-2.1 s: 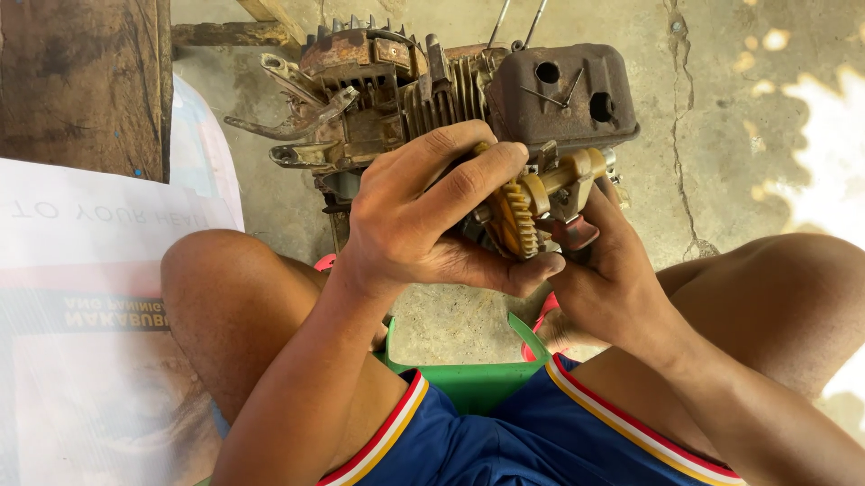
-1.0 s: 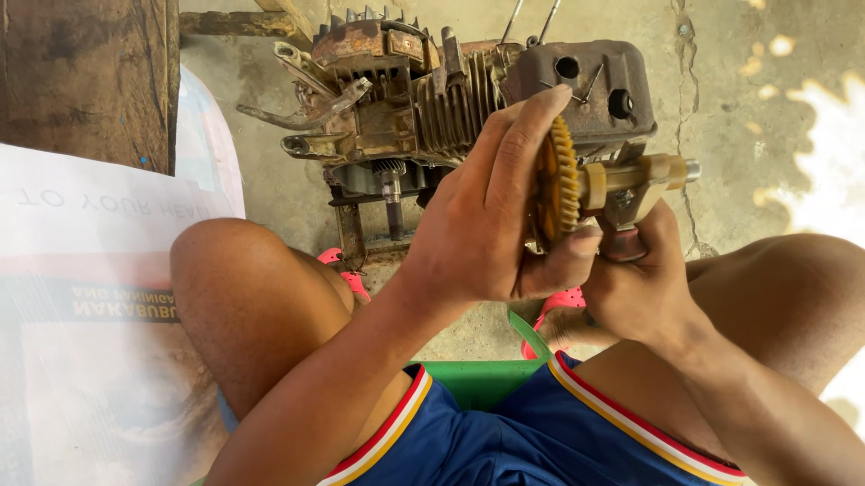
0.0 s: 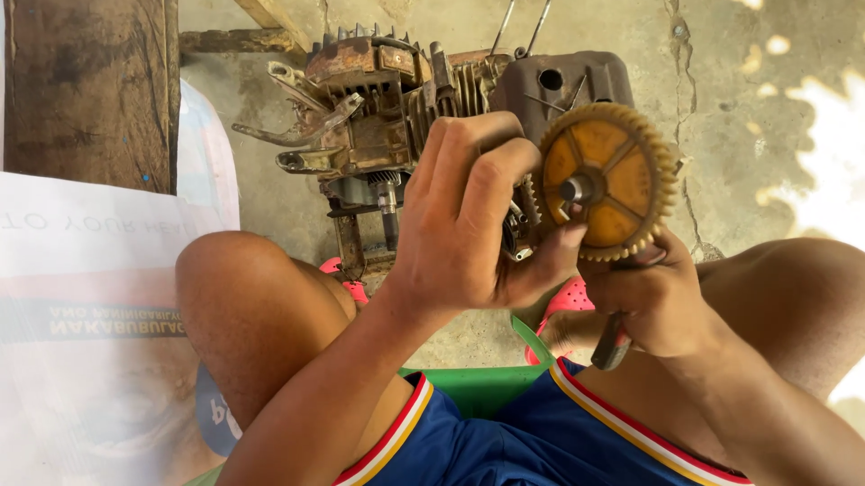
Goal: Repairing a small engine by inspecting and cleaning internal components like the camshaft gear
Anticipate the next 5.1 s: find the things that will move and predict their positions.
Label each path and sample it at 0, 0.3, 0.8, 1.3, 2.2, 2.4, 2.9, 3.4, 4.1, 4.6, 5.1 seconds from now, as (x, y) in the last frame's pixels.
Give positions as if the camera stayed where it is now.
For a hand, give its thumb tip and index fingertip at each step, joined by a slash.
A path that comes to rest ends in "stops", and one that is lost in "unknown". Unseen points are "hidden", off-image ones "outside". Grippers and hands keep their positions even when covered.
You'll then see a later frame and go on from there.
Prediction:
camshaft with yellow-brown gear: (601, 182) (584, 178) (524, 180) (473, 162) (452, 175) (456, 181) (445, 128) (429, 140) (437, 146) (421, 168) (413, 179)
red-handled pliers: (624, 304) (614, 317) (586, 281) (537, 285) (531, 243) (538, 243) (544, 238) (531, 239) (531, 241) (538, 241) (526, 266)
left hand: (580, 216)/(538, 151) (600, 278)/(549, 106) (555, 249)/(512, 95) (449, 213)/(497, 89) (446, 225)/(488, 97) (458, 230)/(490, 112) (430, 111)/(453, 62) (440, 158)/(443, 76) (450, 171)/(451, 84) (453, 168)/(458, 149) (442, 196)/(452, 148)
right hand: (600, 285)/(604, 259) (608, 298)/(564, 253) (569, 301)/(529, 241) (553, 335)/(484, 277) (554, 290)/(518, 268) (544, 286)/(519, 258) (543, 285)/(516, 250) (546, 282)/(498, 240) (541, 278)/(502, 246) (553, 267)/(527, 222) (544, 314)/(497, 272)

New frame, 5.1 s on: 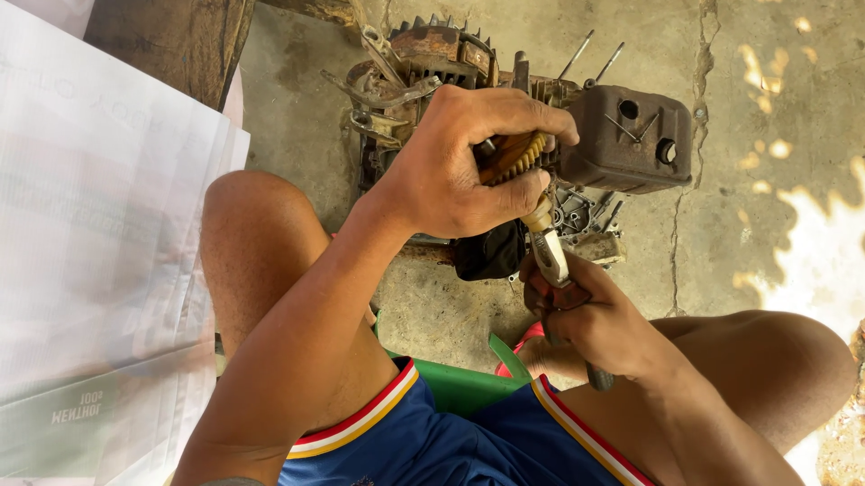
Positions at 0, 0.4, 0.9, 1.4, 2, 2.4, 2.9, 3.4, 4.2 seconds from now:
camshaft with yellow-brown gear: (519, 163) (520, 177) (513, 145) (518, 158) (518, 168) (517, 172) (522, 201) (520, 191) (523, 210)
red-handled pliers: (560, 283) (540, 297) (576, 287) (553, 285) (545, 311) (544, 331) (540, 325) (541, 314) (544, 279)
left hand: (539, 188)/(568, 145) (530, 208)/(580, 148) (525, 137)/(537, 94) (541, 186)/(556, 132) (534, 205)/(566, 143) (513, 216)/(574, 147) (562, 165)/(592, 145) (547, 126)/(572, 155) (557, 136)/(550, 159)
right hand: (563, 333)/(531, 282) (544, 347)/(505, 291) (575, 336)/(529, 261) (561, 324)/(510, 264) (548, 363)/(509, 301) (581, 387)/(502, 330) (544, 376)/(504, 316) (544, 367)/(517, 319) (557, 306)/(533, 254)

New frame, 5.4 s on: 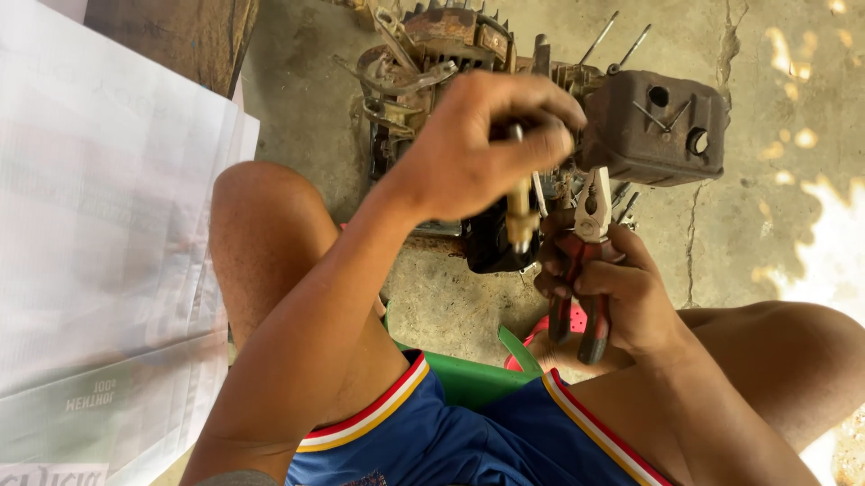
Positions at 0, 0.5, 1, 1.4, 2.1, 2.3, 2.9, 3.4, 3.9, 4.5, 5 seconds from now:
camshaft with yellow-brown gear: (520, 189) (654, 198) (647, 158) (555, 162) (531, 246) (532, 248) (631, 161) (625, 168) (615, 159) (606, 174) (503, 49)
red-handled pliers: (585, 257) (617, 297) (624, 271) (598, 263) (570, 283) (566, 289) (605, 278) (603, 288) (615, 288) (607, 272) (756, 193)
left hand: (568, 149)/(580, 131) (655, 270)/(657, 92) (650, 219)/(674, 87) (568, 231)/(612, 91) (493, 295)/(574, 219) (498, 311)/(577, 220) (615, 134)/(628, 130) (646, 234)/(666, 204) (645, 206)/(651, 171) (631, 236)/(631, 148) (547, 89)/(531, 61)
right hand: (585, 294)/(559, 217) (623, 269)/(615, 232) (603, 279)/(603, 206) (559, 309)/(545, 248) (570, 315)/(537, 286) (563, 323)/(527, 285) (579, 319)/(562, 255) (573, 336)/(548, 278) (575, 336)/(573, 280) (565, 308)/(552, 265) (685, 238)/(722, 168)

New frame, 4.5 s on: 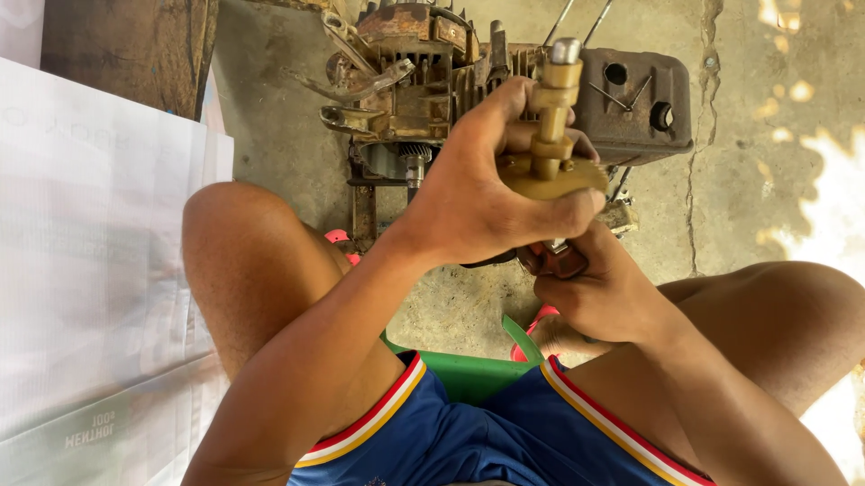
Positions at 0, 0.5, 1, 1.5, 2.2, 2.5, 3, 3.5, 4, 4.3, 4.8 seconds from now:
camshaft with yellow-brown gear: (551, 151) (427, 38) (471, 61) (442, 60) (520, 232) (514, 220) (489, 187) (551, 200) (525, 179) (528, 156) (547, 109)
red-handled pliers: (557, 254) (694, 152) (816, 111) (650, 249) (564, 174) (552, 179) (587, 184) stops
black cloth rag: (475, 249) (475, 249) (475, 249) (475, 249) (475, 249) (475, 249) (538, 218) (729, 238) outside outside hidden
left hand: (585, 211)/(573, 121) (479, 72)/(460, 45) (536, 93)/(498, 60) (477, 105)/(444, 25) (528, 281)/(501, 217) (521, 267)/(510, 193) (493, 233)/(499, 159) (592, 217)/(558, 174) (523, 156)/(541, 138) (513, 88)/(570, 117) (583, 102)/(620, 69)
right hand: (546, 288)/(526, 248) (648, 205)/(675, 128) (788, 110)/(805, 75) (592, 222)/(624, 215) (533, 185)/(561, 174) (541, 188)/(569, 159) (496, 220)/(506, 214) (564, 230)/(546, 186) (682, 239)/(662, 276) (726, 233)/(740, 235) (650, 213)/(704, 85)

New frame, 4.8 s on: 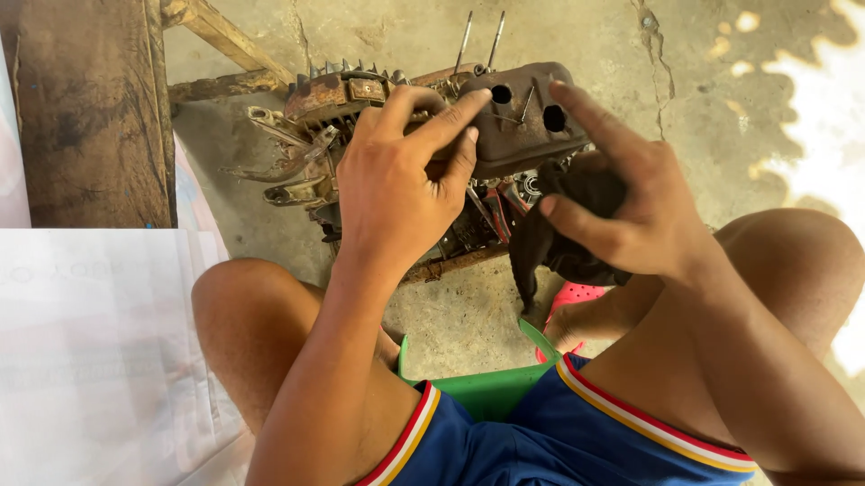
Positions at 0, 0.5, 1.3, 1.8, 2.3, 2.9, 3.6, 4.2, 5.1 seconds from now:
camshaft with yellow-brown gear: (435, 151) (438, 154) (435, 156) (438, 232) (445, 226) (471, 258) (490, 297) (476, 280) (472, 248)
black cloth rag: (568, 227) (566, 230) (544, 241) (625, 169) (505, 191) (575, 210) (543, 200) (509, 186) (445, 251)
thin metal valve tappet: (506, 119) hidden hidden (494, 189) (480, 183) (466, 176) hidden hidden hidden
left hand: (464, 134)/(481, 99) (469, 136)/(472, 120) (469, 145)/(464, 140) (446, 206)/(449, 200) (505, 219)/(508, 185) (531, 222)/(501, 148) (517, 220)/(505, 263) (518, 207)/(520, 202) (458, 180)/(452, 174)
right hand: (560, 210)/(559, 89) (543, 203)/(549, 101) (521, 220)/(513, 127) (665, 183)/(700, 152) (523, 242)/(538, 197) (576, 171)/(546, 169) (567, 161)/(549, 154) (557, 183)/(562, 130) (522, 194)/(499, 173)

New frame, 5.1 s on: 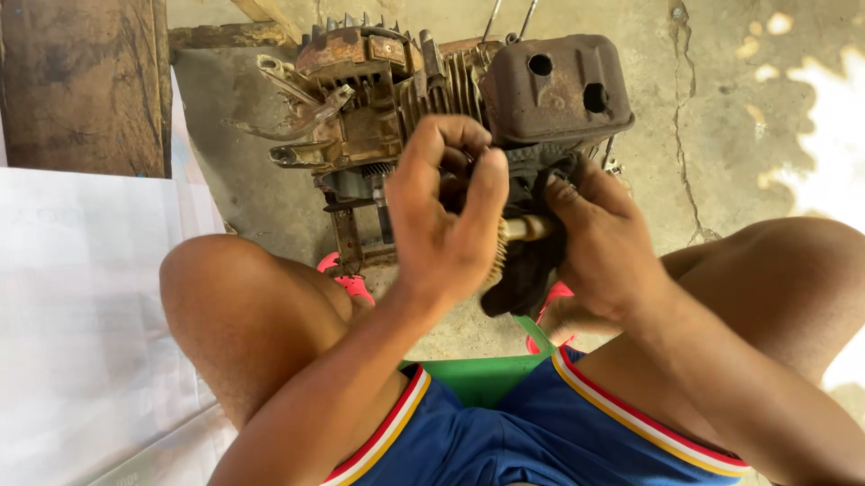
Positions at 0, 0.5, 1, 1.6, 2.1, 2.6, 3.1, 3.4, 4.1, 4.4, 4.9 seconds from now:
camshaft with yellow-brown gear: (503, 236) (538, 190) (480, 207) (505, 264) (490, 219) (476, 230) (549, 258) (517, 237) (509, 244) (500, 245) (683, 211)
black cloth rag: (530, 243) (593, 165) (520, 235) (529, 239) (520, 246) (528, 228) (554, 238) (542, 257) (521, 270) (525, 276) (635, 304)
left hand: (497, 161)/(490, 153) (557, 221)/(561, 110) (491, 227)/(500, 152) (519, 305)/(523, 232) (508, 233)/(514, 170) (462, 238)/(482, 174) (573, 300)/(583, 230) (528, 247)/(512, 188) (526, 262)/(509, 196) (537, 279)/(496, 187) (615, 392)/(629, 300)
right hand: (553, 183)/(530, 158) (603, 184)/(608, 146) (570, 256)/(536, 224) (527, 222)/(516, 202) (528, 257)/(561, 266) (552, 199)/(544, 188) (551, 250)/(543, 208) (534, 260)/(551, 265) (534, 269)/(525, 233) (523, 244)/(506, 228) (649, 220)/(606, 206)

